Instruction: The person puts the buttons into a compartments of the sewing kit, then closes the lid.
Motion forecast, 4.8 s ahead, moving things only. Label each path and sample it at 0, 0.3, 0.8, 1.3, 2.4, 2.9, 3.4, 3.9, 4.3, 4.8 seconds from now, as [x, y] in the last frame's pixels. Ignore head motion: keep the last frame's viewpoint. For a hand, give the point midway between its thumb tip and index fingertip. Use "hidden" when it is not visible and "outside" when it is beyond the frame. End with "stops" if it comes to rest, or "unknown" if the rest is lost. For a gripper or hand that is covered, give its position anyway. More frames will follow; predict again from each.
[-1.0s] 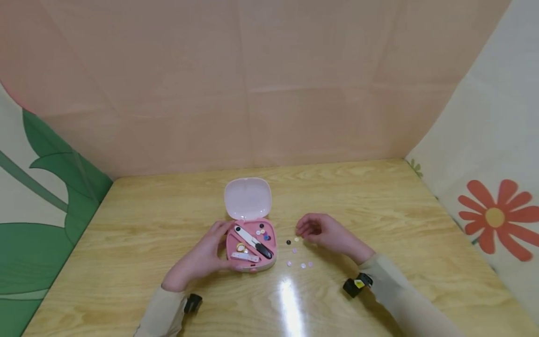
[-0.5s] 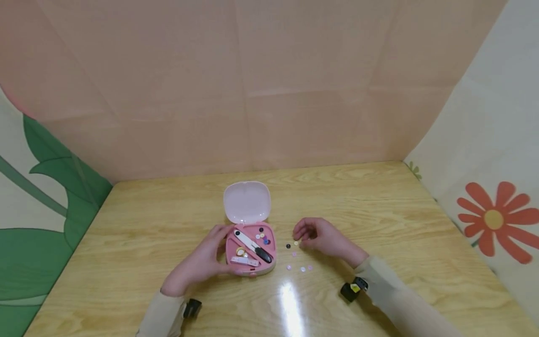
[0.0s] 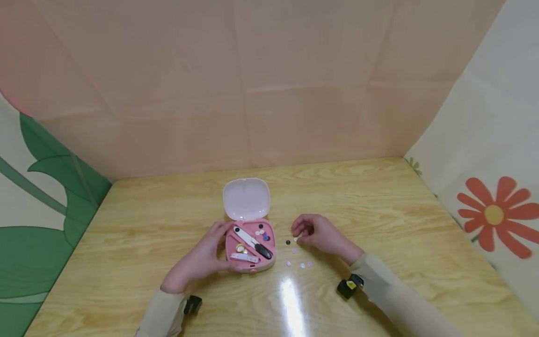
yellow button: [296, 240] [295, 239] [295, 239] [296, 239] [301, 235] [302, 234] [300, 232] [295, 230] [287, 227] [274, 230]
right hand: [305, 237] [304, 236] [305, 237] [306, 238] [310, 232] [311, 230] [309, 228] [305, 223] [297, 221] [283, 222]

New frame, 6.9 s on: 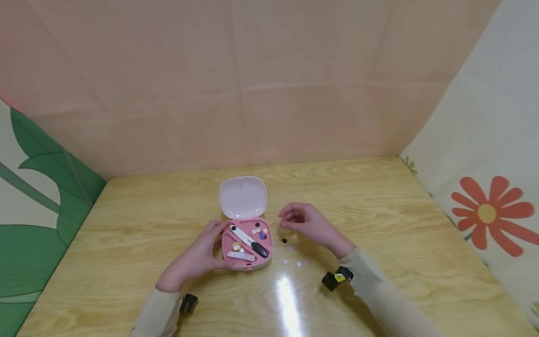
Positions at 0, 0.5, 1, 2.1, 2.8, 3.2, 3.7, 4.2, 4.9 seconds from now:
pink button: [306, 262] [306, 262] [306, 262] [306, 262] [306, 262] [306, 263] [307, 261] [307, 257] [309, 243]
right hand: [290, 222] [302, 233] [312, 239] [314, 257] [313, 258] [313, 258] [314, 259] [315, 255] [317, 239]

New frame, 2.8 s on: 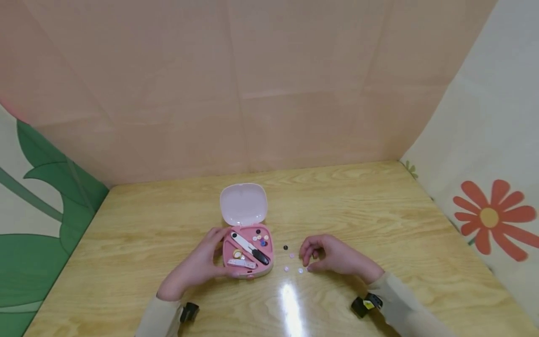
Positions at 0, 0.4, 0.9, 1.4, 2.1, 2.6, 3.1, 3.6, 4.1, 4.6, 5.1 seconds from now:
pink button: [307, 269] [307, 269] [308, 267] [308, 263] [309, 248] [306, 244] [303, 241] [301, 236] [298, 234] [293, 232] [289, 231]
right hand: [314, 264] [314, 264] [315, 265] [316, 261] [317, 245] [314, 240] [309, 236] [309, 231] [308, 227] [302, 225] [299, 224]

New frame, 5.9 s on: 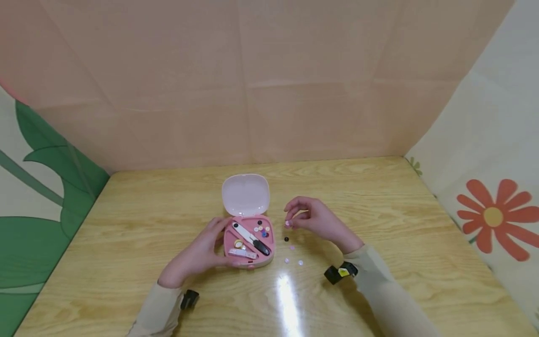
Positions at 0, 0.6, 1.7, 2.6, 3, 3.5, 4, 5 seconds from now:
pink button: [287, 224] [283, 224] [268, 223] [259, 224] [258, 224] stops
right hand: [297, 217] [292, 218] [278, 218] [269, 218] [268, 218] [270, 218] [279, 215] [301, 221]

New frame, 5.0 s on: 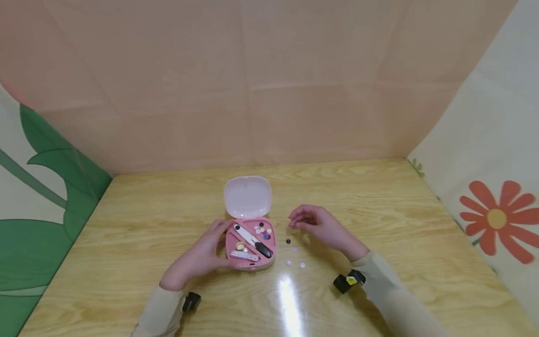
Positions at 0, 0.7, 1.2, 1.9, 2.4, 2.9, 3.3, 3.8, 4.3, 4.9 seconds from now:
right hand: [303, 222] [306, 223] [308, 226] [303, 231] [301, 233] [299, 235] [298, 237] stops

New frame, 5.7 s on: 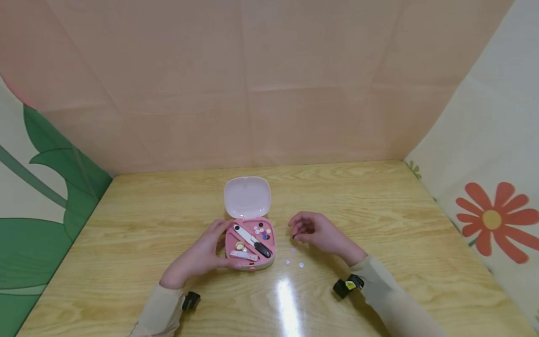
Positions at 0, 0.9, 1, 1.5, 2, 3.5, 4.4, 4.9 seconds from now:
black button: [294, 237] [289, 228] [288, 228] [282, 226] [275, 229] [265, 233] stops
right hand: [302, 233] [298, 224] [297, 224] [292, 223] [285, 224] [274, 229] [275, 227] [278, 225]

